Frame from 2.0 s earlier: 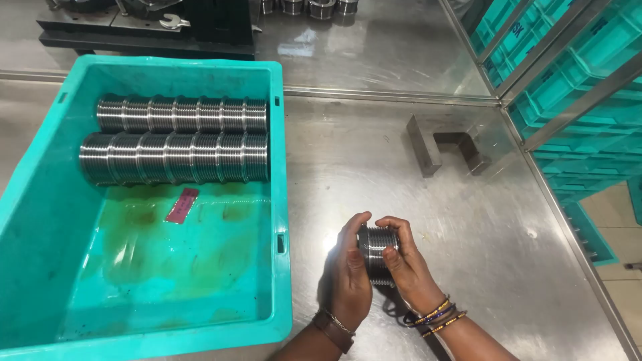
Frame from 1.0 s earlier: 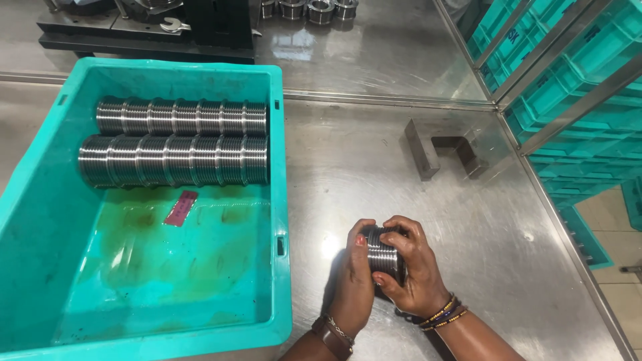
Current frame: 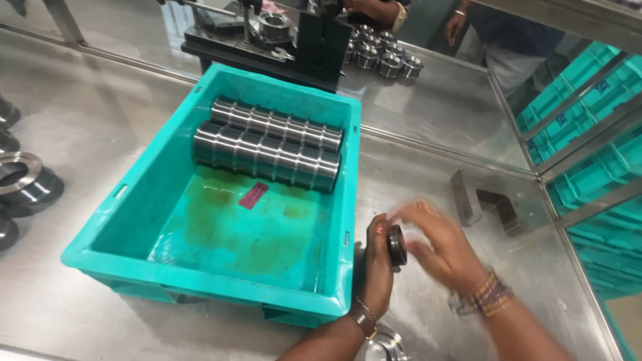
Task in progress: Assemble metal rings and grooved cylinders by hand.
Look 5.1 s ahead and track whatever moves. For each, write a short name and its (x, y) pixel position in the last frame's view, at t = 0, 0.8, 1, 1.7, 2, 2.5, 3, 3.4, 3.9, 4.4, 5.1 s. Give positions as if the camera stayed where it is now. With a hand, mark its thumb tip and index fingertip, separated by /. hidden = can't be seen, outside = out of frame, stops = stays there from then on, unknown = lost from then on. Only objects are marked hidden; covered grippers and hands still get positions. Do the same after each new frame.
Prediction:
black ring plug: (396, 246) hidden hidden (398, 254) (399, 257) (400, 258) (403, 254) (411, 250) (413, 251) (404, 256) (404, 258)
grooved steel cylinder: (326, 171) (326, 171) (308, 206) (458, 284) (451, 292) (438, 295) (418, 267) (421, 269) (421, 268) (482, 271) (496, 218)
left hand: (378, 228)/(386, 216) (388, 242)/(389, 228) (395, 240)/(393, 228) (380, 233)/(395, 230) (382, 236)/(395, 231) (386, 237)/(397, 232) (398, 240)/(402, 231) (412, 247)/(411, 228) (414, 246)/(412, 227) (395, 237)/(403, 233) (392, 236)/(399, 233)
right hand: (403, 242)/(395, 220) (287, 239)/(281, 218) (281, 190)/(283, 183) (449, 275)/(449, 251) (444, 279)/(438, 271) (444, 316)/(437, 266) (424, 281)/(425, 240) (430, 258)/(423, 242) (430, 258)/(423, 241) (481, 276)/(493, 239) (486, 227)/(496, 221)

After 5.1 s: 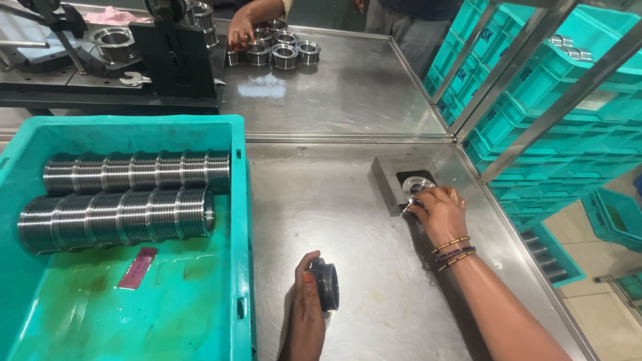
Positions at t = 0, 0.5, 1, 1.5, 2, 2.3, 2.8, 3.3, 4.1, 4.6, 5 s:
black ring plug: (326, 286) (323, 286) (337, 279) (362, 275) (341, 289) (332, 295) (335, 294) (326, 298) (311, 292) (320, 296) (337, 309)
grooved steel cylinder: (418, 195) (424, 236) (342, 129) (306, 106) stops
grooved steel cylinder: (196, 213) (196, 213) (196, 213) (196, 213) (196, 213) (190, 226) (181, 237) (338, 210) (340, 281) (346, 300) (360, 304)
left hand: (303, 270)/(318, 254) (297, 269)/(315, 256) (321, 267)/(325, 252) (355, 274)/(352, 262) (322, 270)/(328, 261) (315, 276)/(321, 264) (318, 273)/(321, 263) (302, 279)/(319, 266) (293, 288)/(312, 260) (314, 297)/(321, 268) (330, 315)/(331, 263)
right hand: (409, 210)/(417, 201) (414, 255)/(426, 249) (329, 146)/(336, 135) (284, 104)/(289, 90) (182, 235)/(144, 222) (165, 242)/(130, 250) (177, 250)/(135, 238) (318, 212)/(314, 176) (340, 314)/(352, 286) (331, 320)/(337, 264) (374, 283)/(349, 265)

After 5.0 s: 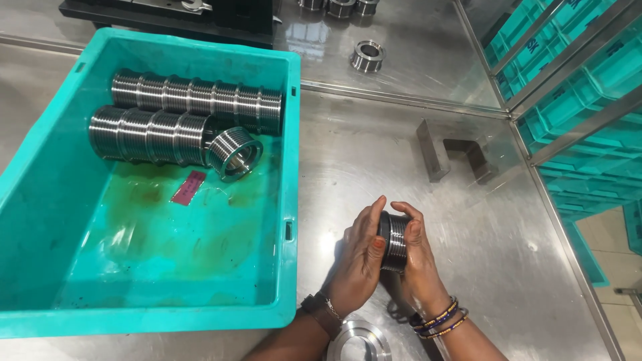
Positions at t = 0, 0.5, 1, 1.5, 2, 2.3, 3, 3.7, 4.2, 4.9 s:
black ring plug: (384, 237) (363, 232) (365, 232) (368, 232) (367, 232) (368, 232) (382, 236) (365, 233) (365, 236) (353, 227)
grooved steel cylinder: (397, 243) (436, 215) (459, 179) (459, 157) (447, 212) (408, 121) (404, 90) (400, 64) stops
grooved steel cylinder: (234, 152) (234, 152) (234, 152) (234, 152) (234, 152) (234, 152) (234, 152) (271, 122) (415, 211) (373, 232)
left hand: (381, 238)/(381, 197) (342, 211)/(361, 203) (343, 206)/(361, 204) (346, 206)/(362, 205) (349, 206)/(363, 204) (348, 212)/(361, 205) (365, 222)/(373, 219) (345, 212)/(357, 203) (344, 211)/(362, 209) (341, 215)/(363, 208)
right hand: (419, 222)/(391, 207) (419, 223)/(449, 189) (443, 186)/(468, 163) (452, 155)/(463, 145) (440, 231)/(452, 218) (407, 142)/(416, 125) (335, 41)/(344, 29) (259, 120)/(258, 110) (409, 228)/(422, 193) (363, 263)/(378, 228)

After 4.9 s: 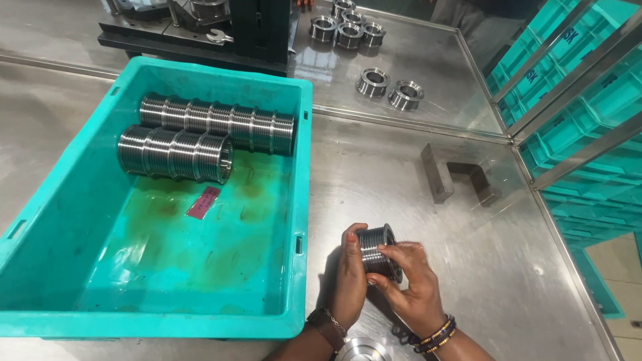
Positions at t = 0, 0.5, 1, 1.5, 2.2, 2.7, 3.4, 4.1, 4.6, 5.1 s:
black ring plug: (359, 246) (388, 254) (380, 250) (388, 256) (387, 255) (383, 258) (368, 257) (361, 255) stops
grooved steel cylinder: (379, 253) (402, 259) (399, 265) (415, 266) (409, 267) (398, 269) (410, 280) (421, 348) stops
grooved steel cylinder: (214, 158) (214, 158) (214, 158) (214, 158) (214, 158) (214, 158) (214, 158) (214, 158) (214, 164) (324, 151)
left hand: (349, 233)/(370, 229) (387, 253)/(385, 218) (379, 247)/(382, 230) (423, 296)/(403, 232) (391, 259)/(385, 229) (376, 252)/(383, 238) (347, 235)/(365, 229) (344, 230)/(354, 229) stops
right hand: (369, 282)/(383, 248) (427, 249)/(400, 225) (406, 262)/(397, 239) (440, 252)/(412, 237) (417, 277)/(408, 247) (396, 279)/(395, 248) (398, 297)/(401, 264) (420, 356)/(398, 323) (200, 151)/(175, 144) (330, 141)/(306, 113)

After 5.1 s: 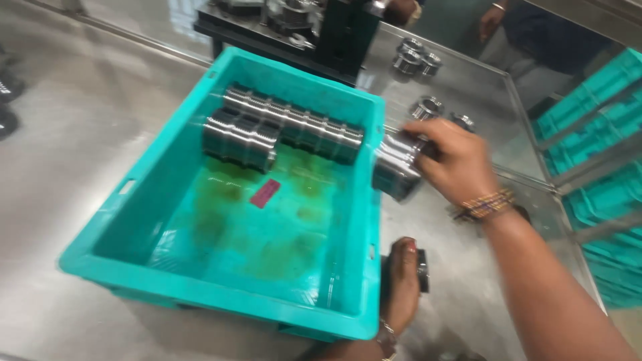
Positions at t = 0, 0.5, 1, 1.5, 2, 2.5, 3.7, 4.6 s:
black ring plug: (421, 271) (431, 273) (426, 265) (446, 272) (454, 271) (429, 268) (427, 276) (421, 274)
grooved steel cylinder: (400, 163) (444, 277) (437, 277) (450, 285) (458, 284) (439, 280) (511, 224) (415, 127)
left hand: (410, 245)/(415, 244) (420, 252)/(428, 245) (422, 254)/(427, 244) (451, 276)/(441, 245) (460, 286)/(446, 239) (431, 261)/(432, 247) (418, 253)/(422, 248) (416, 262)/(416, 253)
right hand: (422, 156)/(409, 126) (455, 266)/(443, 248) (473, 304)/(450, 243) (452, 279)/(443, 245) (466, 280)/(449, 243) (439, 303)/(453, 252) (497, 237)/(510, 227) (411, 141)/(421, 127)

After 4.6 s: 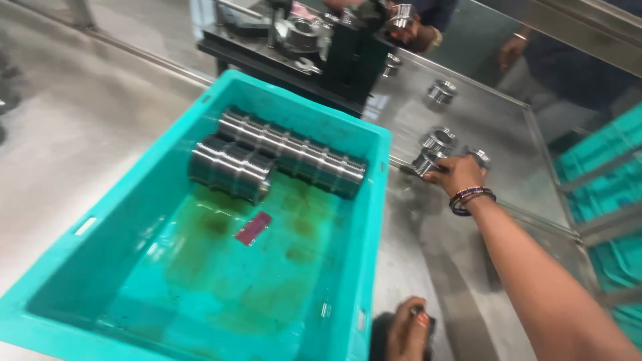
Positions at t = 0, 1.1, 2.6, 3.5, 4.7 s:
black ring plug: (428, 331) (434, 342) (423, 349) outside (424, 345)
grooved steel cylinder: (429, 163) (421, 132) stops
grooved steel cylinder: (255, 178) (265, 177) (445, 350) (461, 360) (527, 305)
left hand: (423, 317)/(423, 305) (431, 313)/(430, 309) (413, 325)/(425, 319) outside/(436, 309) (410, 312)/(419, 302)
right hand: (424, 179)/(435, 164) (279, 177)/(270, 153) outside/(457, 319) (493, 346)/(458, 321) (510, 317)/(537, 311)

